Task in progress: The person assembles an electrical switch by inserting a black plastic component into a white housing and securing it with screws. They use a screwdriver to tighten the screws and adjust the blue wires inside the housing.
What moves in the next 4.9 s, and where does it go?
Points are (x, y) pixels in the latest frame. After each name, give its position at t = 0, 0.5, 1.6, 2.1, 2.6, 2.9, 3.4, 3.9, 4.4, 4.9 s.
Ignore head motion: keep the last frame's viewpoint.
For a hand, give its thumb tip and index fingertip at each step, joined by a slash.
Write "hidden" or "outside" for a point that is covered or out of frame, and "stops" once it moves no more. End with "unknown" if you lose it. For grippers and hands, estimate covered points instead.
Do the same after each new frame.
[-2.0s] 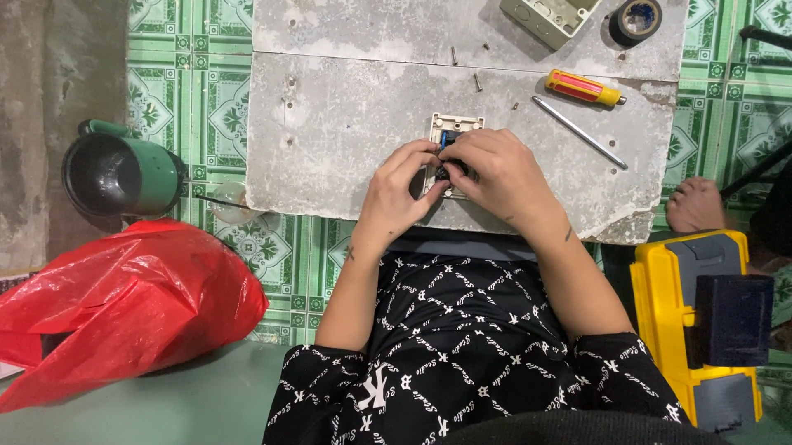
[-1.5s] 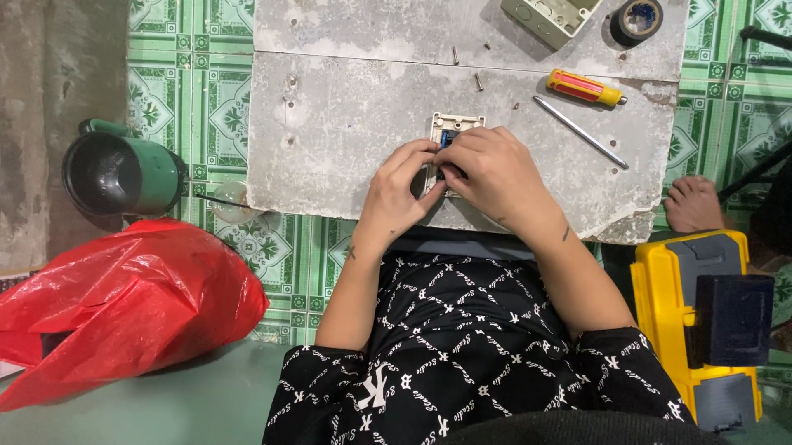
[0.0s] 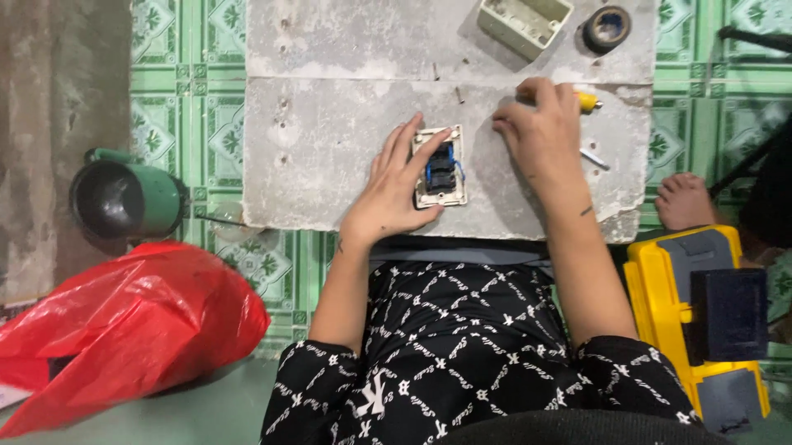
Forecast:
metal screwdriver shaft: (589, 157) (589, 157) (589, 157) (589, 157) (589, 157) (589, 157) (589, 157) (565, 144) (557, 148) (684, 222)
small screw: hidden hidden (470, 194) (468, 174) hidden hidden hidden hidden hidden hidden
left hand: (434, 212)/(444, 131) (441, 219)/(451, 132) (474, 211)/(436, 121) (449, 196)/(448, 142) (453, 186)/(434, 135) (453, 187)/(431, 134) (446, 182)/(428, 133) (435, 181)/(427, 134) (443, 181)/(434, 134) (440, 190)/(434, 134)
right hand: (496, 120)/(500, 114) (488, 121)/(489, 119) (465, 189)/(480, 201) (469, 168)/(473, 183) (464, 175)/(456, 180) (464, 175)/(459, 182) (459, 175)/(454, 187) (553, 156)/(558, 133) (550, 149)/(545, 138) (649, 220)/(678, 211)

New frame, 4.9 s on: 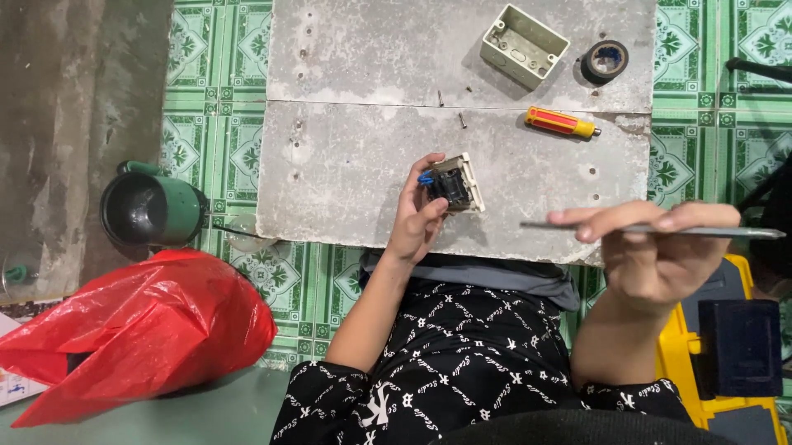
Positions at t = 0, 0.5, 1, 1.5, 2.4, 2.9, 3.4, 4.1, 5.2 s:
metal screwdriver shaft: (651, 230) (549, 209) (533, 207) (536, 207) (531, 209) (543, 193) (538, 194) (533, 189) (531, 192)
left hand: (445, 207)/(440, 155) (450, 198)/(445, 153) (450, 197)/(445, 153) (453, 197)/(448, 153) (457, 199)/(450, 158) (461, 200)/(453, 158) (459, 196)/(447, 151) (456, 206)/(448, 154) (454, 205)/(447, 154)
right hand: (641, 236)/(665, 226) (538, 206)/(555, 204) (531, 202)/(543, 204) (534, 201)/(545, 203) (502, 205)/(535, 202) (536, 196)/(520, 175) (568, 196)/(550, 187) (564, 192)/(565, 175) (547, 194)/(550, 184)

